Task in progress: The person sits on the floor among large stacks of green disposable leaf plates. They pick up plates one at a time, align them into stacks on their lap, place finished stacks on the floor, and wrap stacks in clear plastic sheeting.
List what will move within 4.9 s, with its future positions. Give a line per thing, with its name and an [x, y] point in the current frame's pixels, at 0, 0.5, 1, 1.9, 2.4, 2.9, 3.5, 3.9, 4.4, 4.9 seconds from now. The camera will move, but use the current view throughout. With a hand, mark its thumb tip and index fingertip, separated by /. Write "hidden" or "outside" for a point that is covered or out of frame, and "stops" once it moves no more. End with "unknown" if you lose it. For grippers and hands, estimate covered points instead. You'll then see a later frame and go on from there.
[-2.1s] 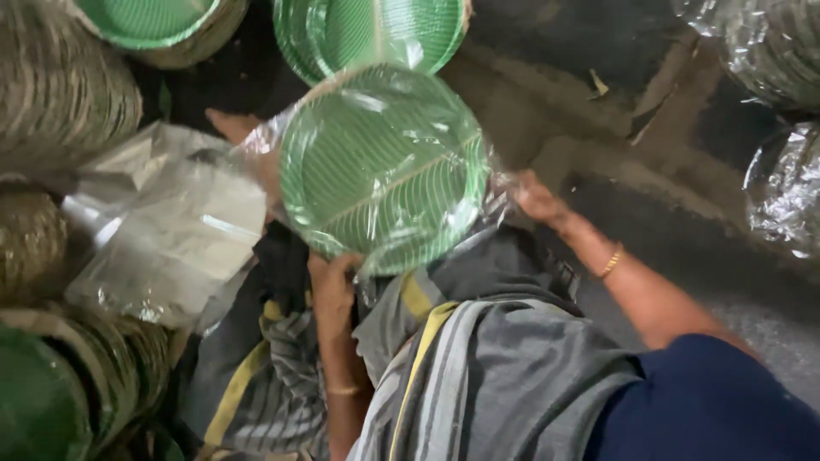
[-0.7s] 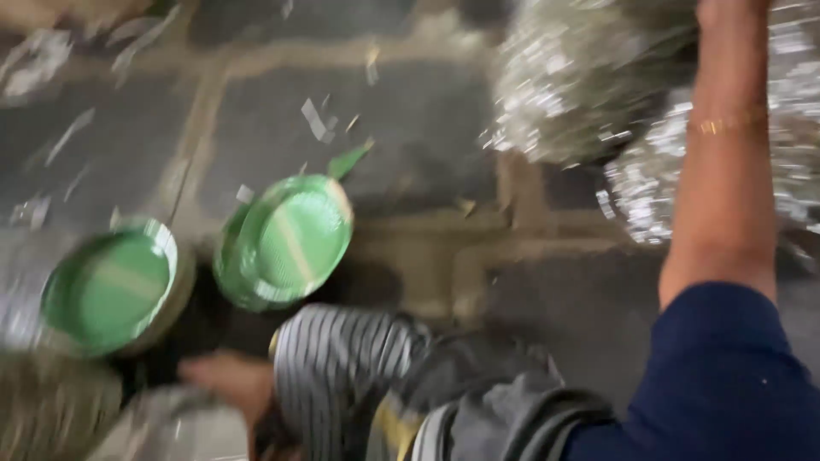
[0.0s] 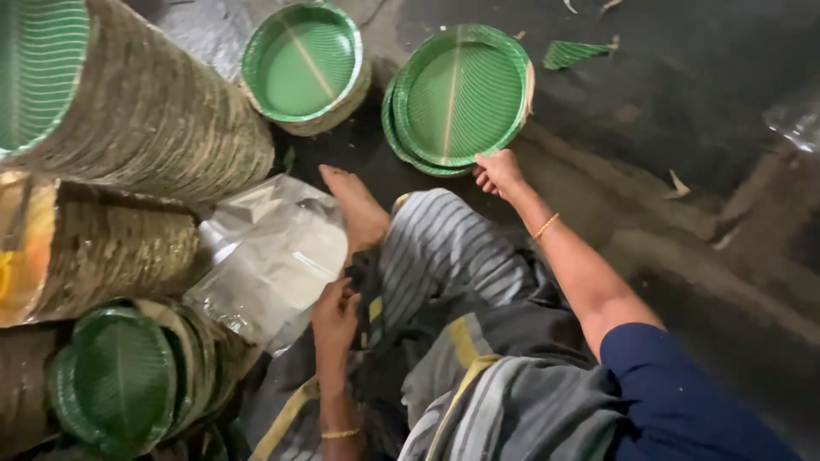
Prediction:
green plate with torn brown edge: [461, 96] [473, 99] [473, 99] [473, 99] [473, 99] [473, 99] [462, 87] [447, 183] [408, 238] [494, 87]
stack of green leaf plates: [302, 61] [302, 61] [309, 47] [457, 252] [473, 238] [527, 216] [576, 211] [505, 231] [452, 249] [423, 259]
left hand: [358, 296]/[350, 278] [369, 138]/[356, 106] [280, 97]/[286, 102] [466, 278]/[459, 271] [381, 281]/[403, 260] [430, 189]/[427, 163] [444, 135]/[447, 133] [476, 222]/[475, 224] [413, 250]/[409, 248] [509, 189]/[507, 158]
right hand: [477, 155]/[476, 174] [419, 242]/[431, 234] [422, 234]/[431, 224] [467, 244]/[463, 182] [686, 157]/[737, 107] [599, 247]/[586, 220] [648, 246]/[644, 200] [508, 228]/[510, 187] [483, 235]/[480, 186] [493, 258]/[468, 246]

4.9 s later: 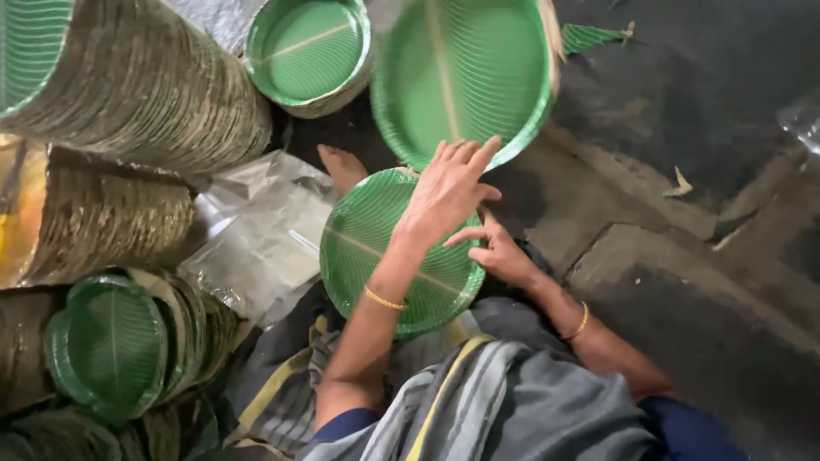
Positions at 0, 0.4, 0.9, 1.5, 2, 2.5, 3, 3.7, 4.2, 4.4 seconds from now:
green plate with torn brown edge: [464, 70] [439, 119] stops
stack of green leaf plates: [397, 254] [365, 261] [362, 280] [364, 284] [359, 266] [372, 257] [376, 270] stops
green leaf plate with brown rim strip: [28, 45] [28, 45] [28, 45] [28, 45] [28, 45] [28, 45] outside outside outside outside
left hand: [484, 182]/[481, 149] [343, 168]/[333, 169] [194, 247]/[205, 255] [297, 313]/[288, 311] [293, 293]/[290, 294] [93, 129]/[61, 106] outside [77, 101]/[66, 94] outside outside
right hand: [473, 252]/[447, 240] [446, 257]/[413, 251] [423, 263]/[407, 261] [421, 263]/[405, 254] [419, 264]/[406, 247] [429, 244]/[412, 231] [431, 256]/[416, 244] stops

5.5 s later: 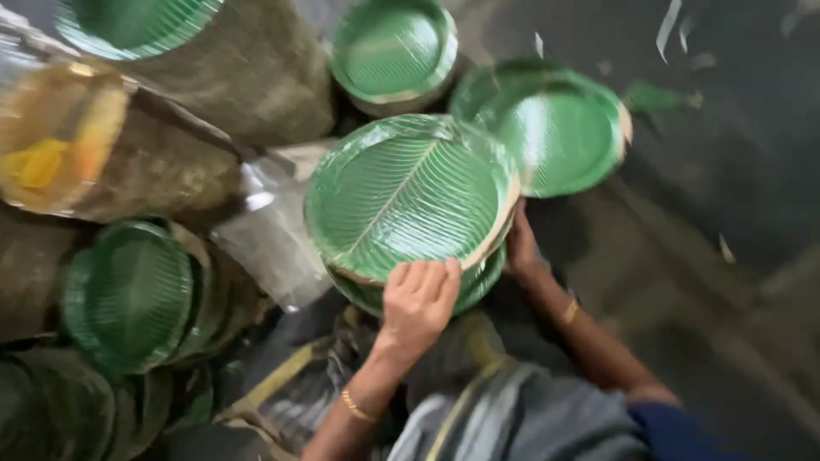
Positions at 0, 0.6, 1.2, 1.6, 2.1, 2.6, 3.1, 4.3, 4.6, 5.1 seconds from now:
stack of green leaf plates: [468, 282] [397, 227] [465, 237] [433, 221] [436, 251] [443, 269] [436, 254] [391, 261] [381, 260] [360, 259]
green leaf plate with brown rim strip: [413, 199] [418, 210] [443, 190] [319, 144] [552, 93] [520, 118] stops
bunch of green leaf plates: [138, 19] [138, 19] [138, 19] [138, 19] [138, 19] outside [205, 48] [335, 296] [320, 295] [298, 313]
left hand: [443, 268]/[443, 258] [468, 314]/[461, 294] [417, 271]/[420, 272] [264, 224]/[263, 245] [499, 177]/[504, 157] [199, 45]/[181, 41] [268, 134]/[265, 134] [376, 311]/[366, 290] [359, 311]/[354, 302] [346, 328]/[346, 316]
right hand: [514, 208]/[485, 203] [519, 203]/[496, 190] [518, 202]/[493, 202] [539, 212]/[518, 219] [531, 230]/[511, 236] [538, 247]/[517, 258] [531, 234]/[507, 234] [381, 272]/[370, 246] [371, 311]/[361, 247] [369, 341]/[351, 266]

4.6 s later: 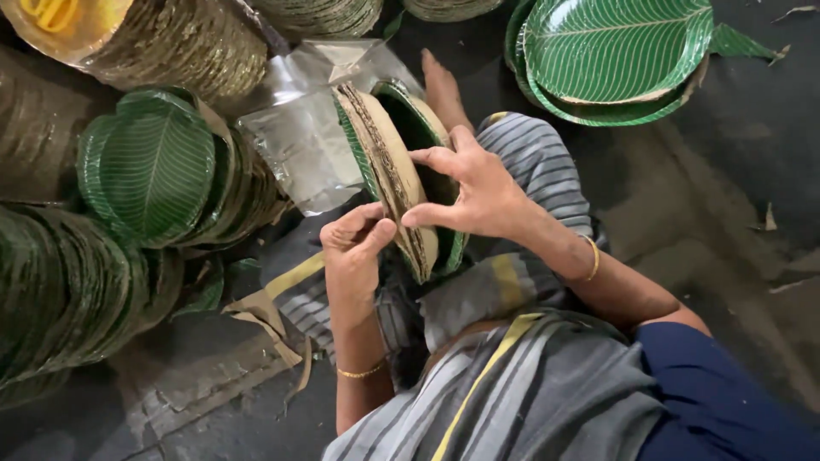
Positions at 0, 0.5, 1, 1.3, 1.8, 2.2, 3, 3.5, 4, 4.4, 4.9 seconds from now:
stack of green leaf plates: [429, 173] [407, 166] [406, 163] [403, 165] [408, 163] [411, 161] [419, 166] [383, 190] [452, 169] [520, 162] [552, 174]
bunch of green leaf plates: [384, 179] [362, 192] [364, 196] [365, 197] [366, 192] [372, 193] [377, 197] [342, 187] hidden hidden hidden
left hand: [392, 223]/[389, 213] [379, 235]/[381, 224] [379, 239]/[379, 229] [380, 239]/[382, 230] [402, 239]/[395, 229] [389, 239]/[384, 230] [403, 241]/[385, 231] [385, 237]/[371, 210] [459, 254]/[436, 202] [450, 155]/[442, 142] [482, 176]/[475, 160]
right hand: [410, 222]/[409, 157] [402, 251]/[397, 173] [406, 239]/[403, 184] [409, 238]/[400, 189] [413, 236]/[405, 188] [411, 234]/[410, 187] [416, 235]/[416, 189] [407, 241]/[395, 154] [514, 186]/[515, 129] [600, 191]/[599, 145] [499, 189]/[522, 128]

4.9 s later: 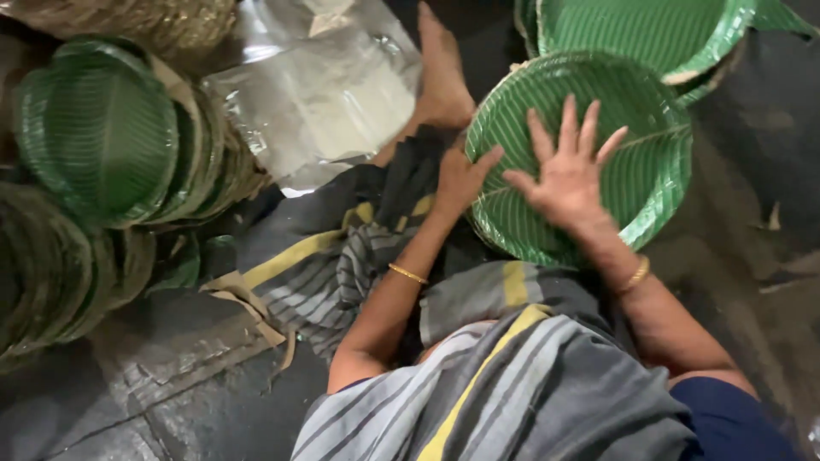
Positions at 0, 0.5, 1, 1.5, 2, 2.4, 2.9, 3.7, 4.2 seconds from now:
stack of green leaf plates: [579, 160] [572, 147] [582, 150] [608, 158] stops
clear plastic bag: [314, 109] [313, 106] [331, 67] [542, 120] [555, 131] [557, 131] [663, 159] [589, 112] outside
left hand: [498, 153]/[491, 134] [377, 99]/[370, 99] [313, 57]/[320, 66] [497, 189]/[491, 180] [529, 201]/[517, 186] [494, 150]/[487, 150] [528, 101]/[525, 71] [434, 137]/[408, 136] [391, 4]/outside
right hand: [516, 170]/[551, 104] [498, 170]/[530, 106] [499, 168]/[534, 102] [617, 107]/[558, 98] [553, 139]/[562, 151] [533, 140]/[526, 149] [542, 160]/[643, 38] [605, 85]/[619, 79] [708, 26]/[756, 14]

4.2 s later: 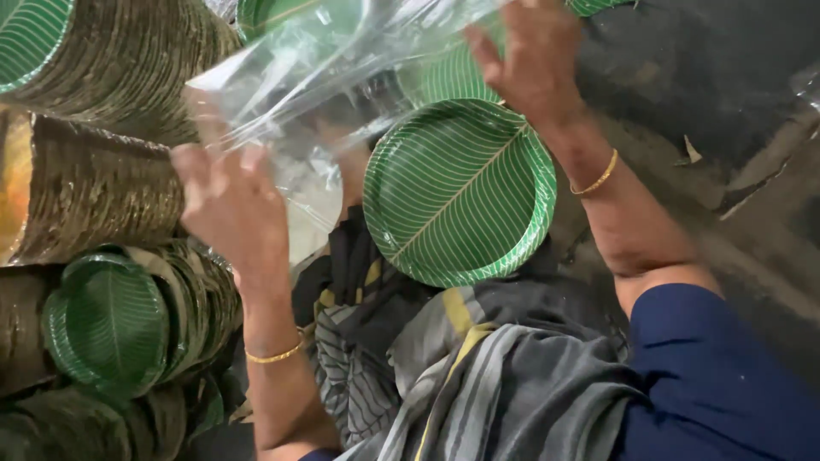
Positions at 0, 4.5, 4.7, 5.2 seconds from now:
clear plastic bag: [346, 70] outside hidden hidden
right hand: [470, 45]/[495, 19] outside [624, 122]/[677, 103] [407, 259]/[400, 245]

